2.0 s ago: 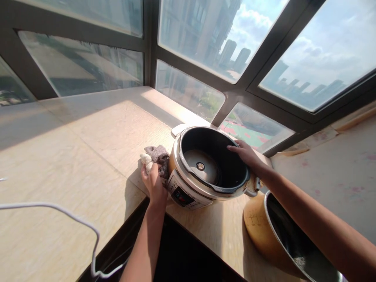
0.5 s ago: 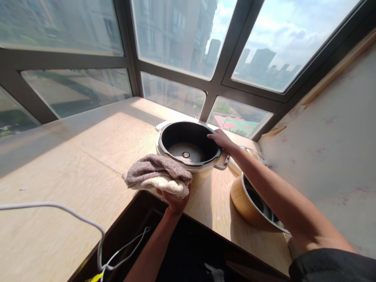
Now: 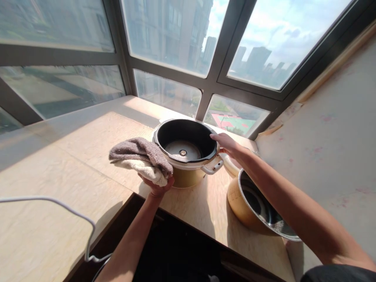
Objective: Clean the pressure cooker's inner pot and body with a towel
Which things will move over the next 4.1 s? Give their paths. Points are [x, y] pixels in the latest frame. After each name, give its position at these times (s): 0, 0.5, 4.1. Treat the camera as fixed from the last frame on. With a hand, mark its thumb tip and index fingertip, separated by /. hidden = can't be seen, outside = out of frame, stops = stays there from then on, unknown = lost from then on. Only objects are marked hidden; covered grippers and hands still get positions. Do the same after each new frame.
cream and gold pressure cooker body: [184, 154] [183, 151] [181, 161]
cream and brown towel: [142, 161] [137, 139] [133, 159]
left hand: [169, 170]/[150, 164] [155, 154]/[135, 142] [147, 169]/[129, 165]
right hand: [207, 135]/[209, 140] [207, 151]/[212, 148] [205, 179]/[206, 175]

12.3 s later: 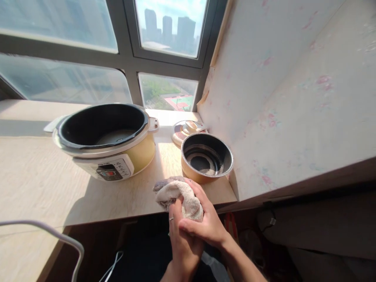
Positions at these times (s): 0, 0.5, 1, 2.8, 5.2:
cream and brown towel: [179, 197] [224, 206] [226, 193] [207, 165] [207, 165]
gold inner pot with dark lining: [206, 158] [206, 158] [206, 158] [81, 67] [106, 120]
right hand: [179, 229]/[185, 181] [237, 199]/[237, 192] [233, 185]/[239, 182] [91, 62]/[101, 34] unknown

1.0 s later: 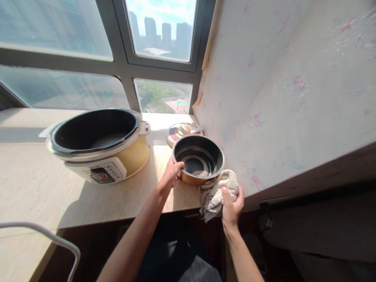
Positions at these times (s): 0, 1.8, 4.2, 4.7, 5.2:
cream and brown towel: [219, 194] [200, 167] stops
gold inner pot with dark lining: [198, 160] [64, 78] [95, 125] [105, 132] [107, 135]
right hand: [224, 186]/[231, 183] [69, 75]/[81, 48] unknown

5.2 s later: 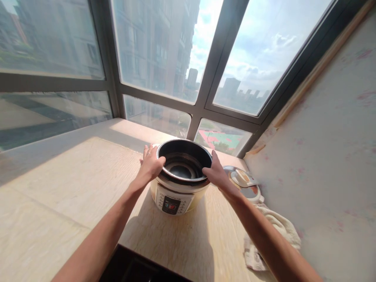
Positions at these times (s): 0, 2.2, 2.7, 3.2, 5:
round pressure cooker lid: [241, 184] [241, 184] [241, 184] [237, 183] [188, 156]
left hand: [162, 160]/[159, 146] [153, 159]/[155, 151] unknown
right hand: [204, 170]/[207, 149] [204, 167]/[208, 150] [230, 167]/[226, 163] [232, 171]/[238, 169] [180, 138]/[186, 135]

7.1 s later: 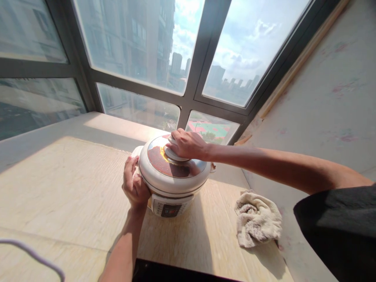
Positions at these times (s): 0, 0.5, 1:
right hand: [166, 144]/[174, 140] [167, 147]/[168, 141] [170, 146]/[169, 127]

